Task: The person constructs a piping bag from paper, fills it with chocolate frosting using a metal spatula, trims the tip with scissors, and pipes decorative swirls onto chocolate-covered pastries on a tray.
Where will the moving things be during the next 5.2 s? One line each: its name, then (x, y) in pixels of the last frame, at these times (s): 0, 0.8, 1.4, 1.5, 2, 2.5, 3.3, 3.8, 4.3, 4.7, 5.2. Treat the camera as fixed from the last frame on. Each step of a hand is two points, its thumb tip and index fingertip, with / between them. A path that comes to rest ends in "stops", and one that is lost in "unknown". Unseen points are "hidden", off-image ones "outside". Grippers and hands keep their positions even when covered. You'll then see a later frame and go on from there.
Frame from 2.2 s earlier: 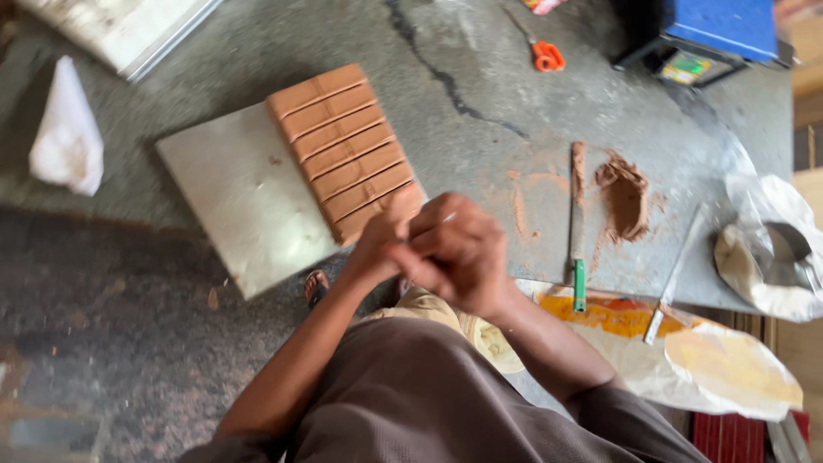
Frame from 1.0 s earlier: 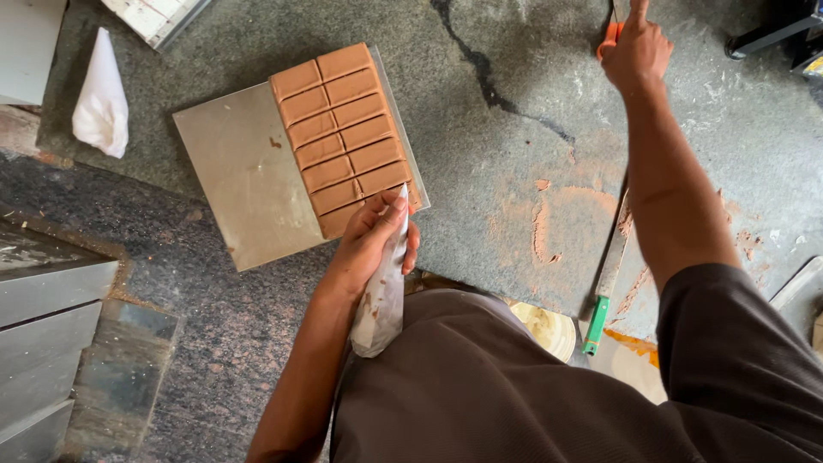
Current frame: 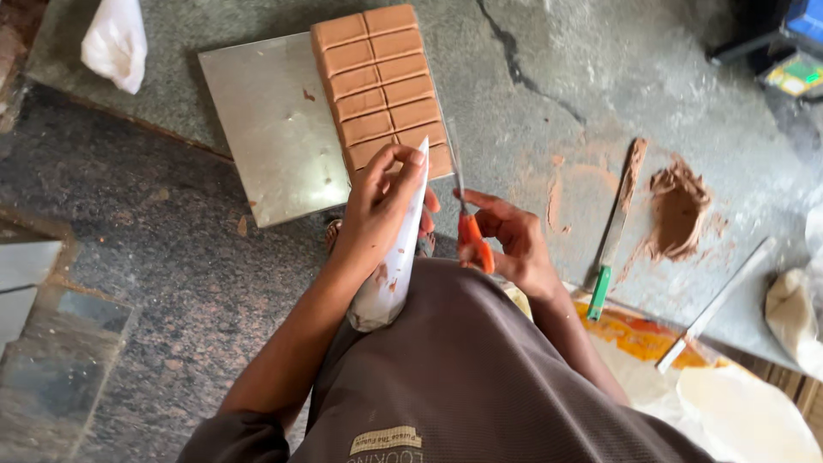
piping bag of chocolate frosting: (396, 251) (416, 258) (414, 260) (412, 261) (414, 261) (434, 287) (439, 297) (440, 300) (436, 296) (426, 278) (412, 271)
orange-handled scissors: (465, 219) (483, 233) (480, 231) (479, 230) (482, 229) (570, 259) (587, 266) (588, 272) (579, 267) (530, 242) (476, 239)
left hand: (421, 160)/(427, 173) (463, 187)/(466, 195) (459, 190)/(465, 196) (458, 190)/(466, 196) (463, 191)/(471, 194) (518, 242)/(498, 167) (530, 262)/(520, 196) (530, 270)/(523, 201) (526, 261)/(514, 194) (493, 223)/(476, 165) (464, 206)/(459, 170)
right hand: (468, 244)/(466, 192) (467, 278)/(479, 201) (463, 277)/(477, 197) (463, 276)/(477, 197) (473, 275)/(483, 203) (617, 286)/(571, 246) (654, 299)/(568, 262) (642, 306)/(566, 269) (633, 302)/(558, 268) (584, 276)/(517, 247) (462, 282)/(475, 212)

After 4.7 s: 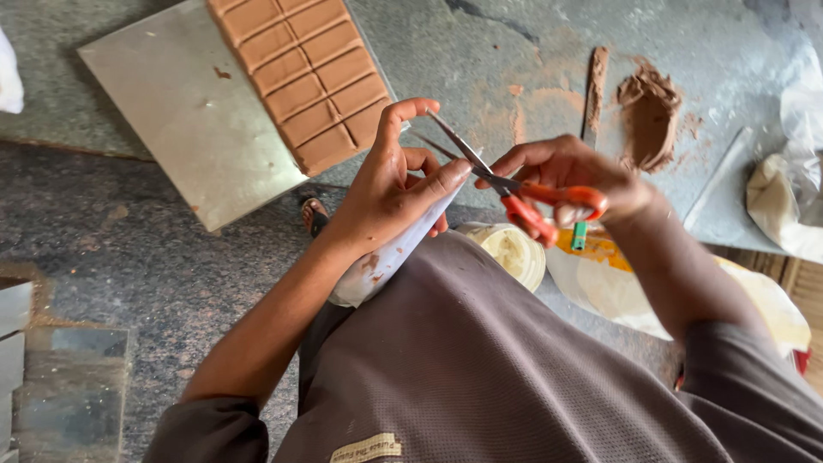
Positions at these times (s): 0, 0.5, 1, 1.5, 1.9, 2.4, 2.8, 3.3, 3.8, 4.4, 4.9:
piping bag of chocolate frosting: (399, 244) (384, 239) (391, 251) (409, 268) (409, 269) (411, 269) (406, 262) (383, 249) (387, 256) (414, 273) (413, 273)
orange-handled scissors: (505, 188) (448, 192) (498, 191) (550, 219) (551, 220) (553, 220) (525, 209) (446, 196) (474, 200) (566, 231) (562, 229)
left hand: (462, 173)/(435, 108) (428, 158)/(418, 117) (454, 172)/(424, 113) (497, 222)/(472, 135) (499, 223)/(473, 136) (499, 227)/(478, 138) (483, 198)/(453, 122) (426, 164)/(411, 116) (450, 182)/(427, 116) (507, 232)/(505, 158) (509, 235)/(509, 177)
right hand: (568, 215)/(493, 195) (440, 241)/(443, 163) (515, 222)/(486, 172) (601, 255)/(523, 216) (608, 254)/(525, 216) (613, 249)/(528, 217) (580, 242)/(505, 210) (443, 249)/(442, 171) (487, 248)/(468, 178) (624, 257)/(551, 220) (612, 268)/(548, 228)

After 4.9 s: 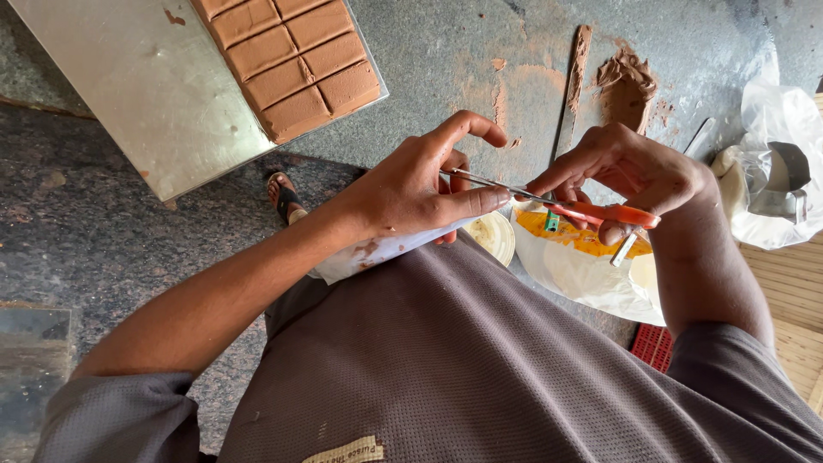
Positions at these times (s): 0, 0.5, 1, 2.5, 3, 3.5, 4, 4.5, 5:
piping bag of chocolate frosting: (399, 244) (398, 246) (398, 243) (368, 220) (344, 211) (263, 201) (330, 153) (376, 139) (401, 108)
orange-handled scissors: (553, 202) (554, 202) (540, 199) (484, 151) (435, 105) (394, 127) stops
metal tray with chocolate pastries: (202, 46) (202, 46) (202, 46) (202, 46) (202, 46) (202, 46) (202, 46) (226, 32) (208, 99)
left hand: (503, 205)/(503, 144) (499, 202)/(497, 141) (494, 194)/(484, 126) (445, 151)/(442, 126) (372, 116)/(381, 121) (168, 77)/(194, 79) (259, 44)/(266, 42) (120, 73)/(83, 89) (119, 141)/(132, 145)
right hand: (604, 242)/(540, 201) (611, 236)/(535, 188) (597, 236)/(516, 196) (463, 166)/(476, 117) (425, 144)/(421, 113) (401, 143)/(397, 123) (369, 154)/(328, 139) (383, 191)/(373, 140) (407, 157)/(394, 100)

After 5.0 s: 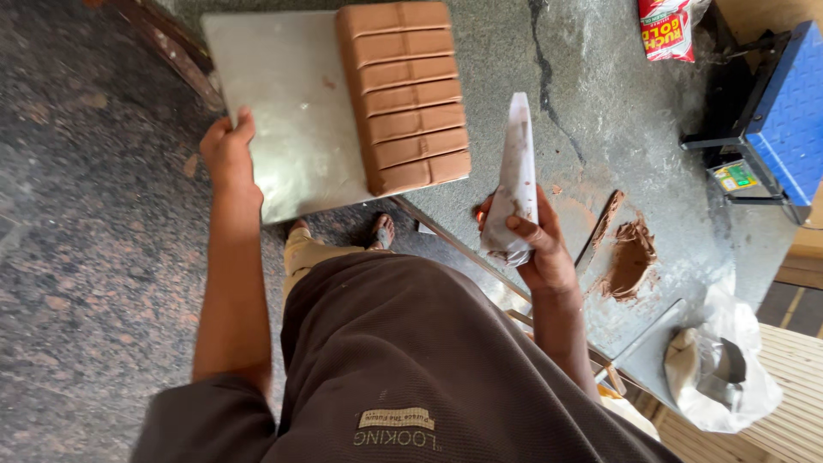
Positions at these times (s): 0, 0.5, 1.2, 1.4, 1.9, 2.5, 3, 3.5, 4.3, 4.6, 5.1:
piping bag of chocolate frosting: (514, 186) (514, 191) (538, 209) (551, 221) (622, 261) (633, 283) (604, 190) (488, 186) (543, 158) (542, 159) (571, 193)
orange-handled scissors: (485, 210) (485, 210) (485, 210) (485, 210) (551, 217) (534, 257) stops
metal tray with chocolate pastries: (337, 108) (297, 95) (326, 97) (355, 94) (398, 100) (398, 100) (359, 121) (464, 134) stops
left hand: (248, 107)/(252, 113) (263, 171)/(261, 182) (348, 194)/(355, 205) (373, 206)/(369, 215) (531, 269)/(521, 205) (528, 199)/(542, 147) (274, 158)/(243, 163) (407, 179)/(390, 165) (508, 221)/(529, 181) (516, 212)/(537, 163) (526, 245)/(535, 213)
right hand: (510, 225)/(504, 177) (514, 223)/(508, 181) (535, 238)/(531, 200) (549, 249)/(544, 212) (612, 286)/(610, 258) (621, 305)/(624, 278) (579, 230)/(594, 189) (479, 223)/(512, 164) (575, 112)/(593, 99) (599, 105)/(583, 131) (647, 191)/(634, 153)

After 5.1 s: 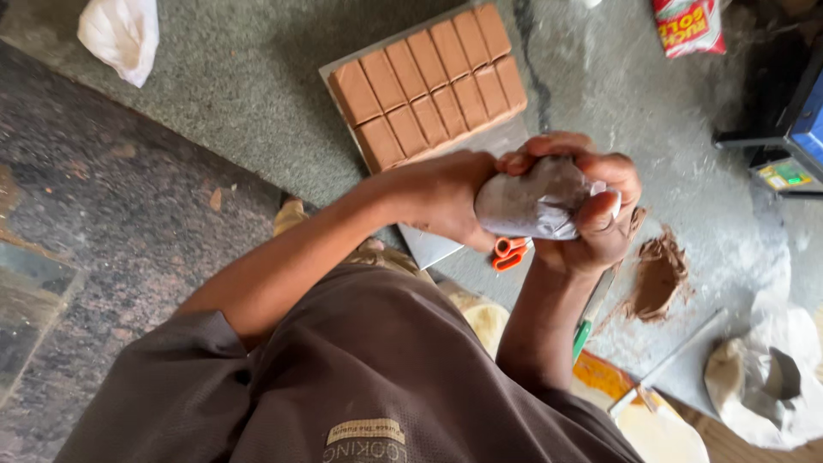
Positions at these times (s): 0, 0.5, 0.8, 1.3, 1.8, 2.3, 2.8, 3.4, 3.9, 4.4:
piping bag of chocolate frosting: (530, 202) (526, 173) (460, 151) (442, 158) (442, 151) (452, 159) (464, 140) (477, 158) stops
left hand: (490, 251)/(501, 218) (497, 220)/(504, 155) (421, 170)/(453, 198) (424, 169)/(455, 177) (424, 163)/(456, 175) (430, 163)/(463, 179) (451, 136)/(488, 160) (453, 161)/(473, 174) stops
right hand: (597, 206)/(585, 167) (647, 140)/(586, 177) (536, 112)/(520, 157) (468, 114)/(476, 171) (472, 106)/(482, 165) (491, 108)/(491, 158) (509, 110)/(494, 123) (523, 118)/(519, 162) (519, 113)/(524, 156) (537, 124)/(536, 155)

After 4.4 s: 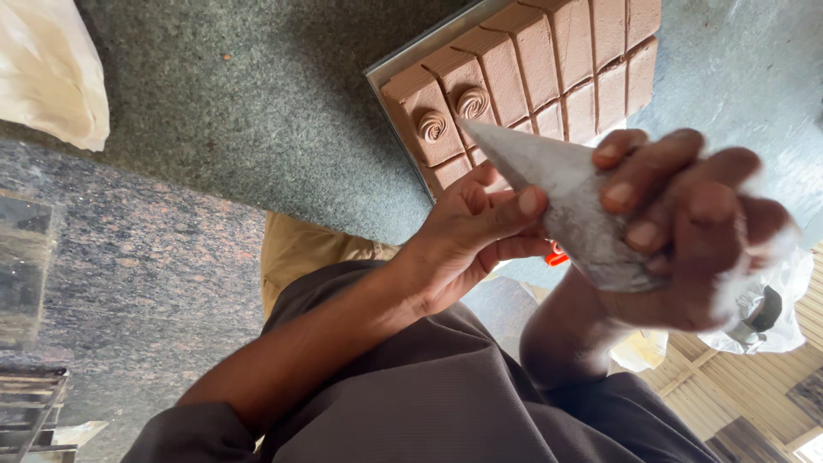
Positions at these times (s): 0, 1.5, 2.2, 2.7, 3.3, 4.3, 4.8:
piping bag of chocolate frosting: (568, 195) (615, 165) (625, 165) (648, 139) (649, 165) (684, 146) (675, 132)
left hand: (533, 198)/(542, 161) (584, 160)/(585, 149) (595, 160)/(577, 147) (607, 136)/(605, 139) (614, 158)/(602, 156) (636, 132)/(628, 147) (627, 128)/(633, 149)
right hand: (710, 199)/(682, 237) (762, 164)/(729, 211) (788, 166)/(770, 196) (800, 137)/(751, 195) (809, 179)/(749, 212) (789, 153)/(757, 176) (772, 154)/(760, 160)

